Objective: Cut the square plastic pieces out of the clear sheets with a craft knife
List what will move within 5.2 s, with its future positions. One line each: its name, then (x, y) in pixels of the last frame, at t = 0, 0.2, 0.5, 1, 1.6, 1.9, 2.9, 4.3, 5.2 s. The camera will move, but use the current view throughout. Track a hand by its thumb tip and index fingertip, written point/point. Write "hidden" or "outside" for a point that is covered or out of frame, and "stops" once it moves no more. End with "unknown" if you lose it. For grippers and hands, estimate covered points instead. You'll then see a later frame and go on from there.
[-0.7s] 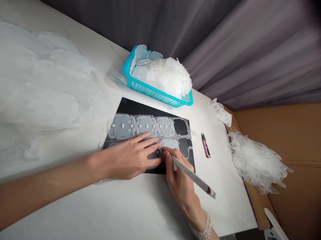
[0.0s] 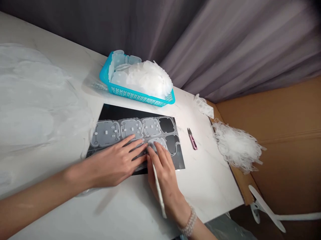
white-handled craft knife: (157, 185) (144, 190) (187, 164) (219, 156) (186, 140) (186, 140) (191, 141) (186, 139) (189, 136)
clear plastic sheet of square pieces: (132, 145) (132, 145) (130, 143) (125, 144) (124, 149) stops
translucent square plastic piece: (159, 147) (159, 147) (158, 143) (185, 151) (154, 142) (153, 141) (151, 144) (149, 142) (156, 136)
left hand: (137, 166)/(145, 156) (136, 168)/(143, 157) (137, 166)/(150, 156) (139, 157)/(151, 156) (144, 144)/(145, 156) (142, 143)/(140, 156) (141, 142)/(145, 132) (141, 139)/(146, 136) (139, 143)/(149, 130)
right hand: (152, 159)/(146, 147) (151, 160)/(145, 146) (173, 148)/(167, 139) (208, 145)/(203, 140) (175, 133)/(166, 129) (175, 133)/(165, 130) (182, 140)/(170, 141) (180, 132)/(169, 135) (184, 129)/(179, 130)

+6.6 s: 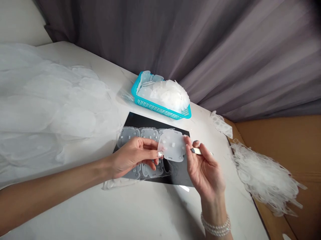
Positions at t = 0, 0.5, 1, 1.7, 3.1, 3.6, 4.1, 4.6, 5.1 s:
white-handled craft knife: (199, 151) (191, 154) (184, 156) (187, 156) (218, 167) (217, 163) (218, 162) (216, 160) (211, 158)
translucent square plastic piece: (172, 145) (168, 145) (162, 146) (166, 144) (180, 178) (177, 175) (177, 170) (164, 142) (164, 140)
left hand: (165, 153)/(167, 154) (164, 148)/(163, 151) (163, 143)/(161, 147) (162, 141)/(160, 145) unknown
right hand: (198, 145)/(199, 144) (191, 148)/(193, 145) (184, 149)/(183, 147) (187, 149)/(188, 145) (218, 163)/(212, 161) (214, 161)/(205, 159) (214, 159)/(203, 158) (206, 155)/(197, 152) (201, 152)/(194, 150)

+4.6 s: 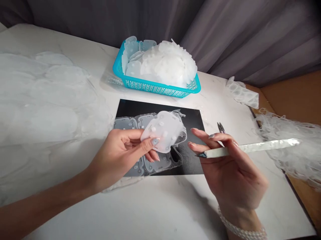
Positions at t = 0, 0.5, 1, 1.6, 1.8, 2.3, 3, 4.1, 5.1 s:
white-handled craft knife: (248, 148) (237, 144) (235, 144) (233, 143) (234, 139) (213, 137) (216, 133) (228, 133) (252, 132)
translucent square plastic piece: (163, 131) (163, 130) (163, 130) (163, 132) (167, 135) (170, 143) (169, 141) (162, 146) (207, 133)
left hand: (159, 140)/(163, 150) (163, 138)/(172, 132) (161, 136)/(172, 130) (161, 137)/(172, 136) (162, 141)/(174, 140) (166, 150)/(175, 150) (168, 147)/(174, 150) (158, 147)/(153, 158) (168, 148)/(167, 145)
right hand: (229, 140)/(214, 140) (220, 137)/(208, 136) (219, 138)/(209, 138) (214, 136)/(201, 135) (203, 138)/(191, 137) (178, 152)/(185, 160) (189, 142)/(184, 151) (202, 136)/(193, 142) (224, 133)/(212, 143)

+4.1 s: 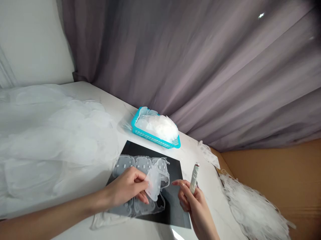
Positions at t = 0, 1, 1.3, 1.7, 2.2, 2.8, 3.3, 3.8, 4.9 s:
white-handled craft knife: (194, 180) (207, 183) (207, 180) (203, 179) (205, 182) (219, 186) (222, 189) (231, 191) (298, 239)
clear plastic sheet of square pieces: (134, 185) (135, 181) (134, 180) (135, 181) (131, 181) (150, 184) (169, 190) (169, 190) (159, 183)
translucent square plastic piece: (154, 183) (183, 179) (188, 177) (190, 184) (195, 192) (203, 195) (204, 199) (206, 192) hidden
left hand: (152, 183)/(146, 193) (157, 187)/(155, 187) (152, 179)/(160, 173) (163, 179)/(160, 182) (159, 170)/(149, 169) (189, 170)/(185, 174) (203, 179)/(197, 193) (202, 189)/(200, 196) (165, 179)/(165, 174)
right hand: (179, 179)/(174, 186) (192, 180)/(186, 189) (195, 179)/(190, 187) (196, 181)/(194, 189) (202, 187)/(199, 196) (210, 189)/(209, 199) (212, 193)/(206, 200) (213, 194)/(206, 197) (274, 218)/(286, 228)

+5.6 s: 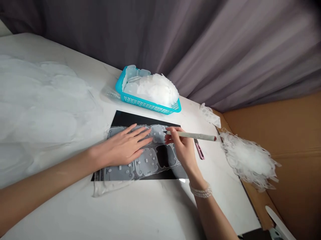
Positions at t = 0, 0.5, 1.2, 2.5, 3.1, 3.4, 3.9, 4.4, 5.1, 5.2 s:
white-handled craft knife: (191, 135) (200, 144) (221, 148) (172, 139) (161, 154) (153, 156) (218, 139) (223, 146) (182, 144) (179, 147)
clear plastic sheet of square pieces: (138, 150) (137, 150) (143, 152) (136, 154) (138, 153) (138, 153) (136, 153) (139, 155) stops
translucent square plastic piece: (159, 133) (159, 133) (159, 133) (159, 133) (159, 133) (159, 133) (183, 132) (179, 135) (154, 148) (153, 147)
left hand: (144, 148)/(154, 139) (143, 149)/(153, 140) (145, 153)/(152, 142) (146, 153)/(149, 140) (144, 153)/(146, 143) (143, 154)/(148, 140) (142, 152)/(152, 139) (155, 134)/(163, 139) (159, 145)/(152, 151) (159, 142)/(151, 150)
right hand: (172, 127)/(166, 131) (180, 129)/(177, 130) (197, 130)/(194, 132) (152, 132)/(150, 136) (152, 140)/(146, 141) (150, 140)/(145, 135) (199, 132)/(194, 128) (196, 136)/(190, 131) (162, 136)/(175, 139) (161, 136)/(175, 139)

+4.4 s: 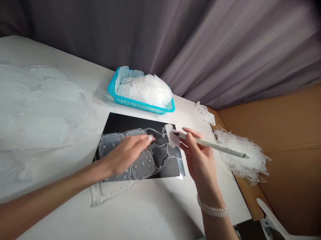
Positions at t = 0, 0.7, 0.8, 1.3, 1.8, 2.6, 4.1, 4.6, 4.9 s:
white-handled craft knife: (211, 145) (174, 144) (170, 147) (164, 145) (181, 143) (190, 139) (198, 141) stops
translucent square plastic piece: (172, 135) (150, 148) (150, 147) (146, 139) (143, 130) (150, 131) (153, 131) stops
left hand: (147, 135)/(156, 139) (152, 145)/(145, 152) (152, 143)/(144, 151) (148, 133)/(147, 141) (146, 118)/(150, 119) (145, 121)/(152, 124) (147, 125)/(149, 112) (143, 121)/(149, 109) (137, 117)/(147, 109)
right hand: (186, 136)/(180, 132) (154, 137)/(167, 140) (153, 137)/(167, 139) (159, 132)/(168, 138) (164, 128)/(175, 135) (163, 126)/(178, 133) (171, 130)/(184, 135) stops

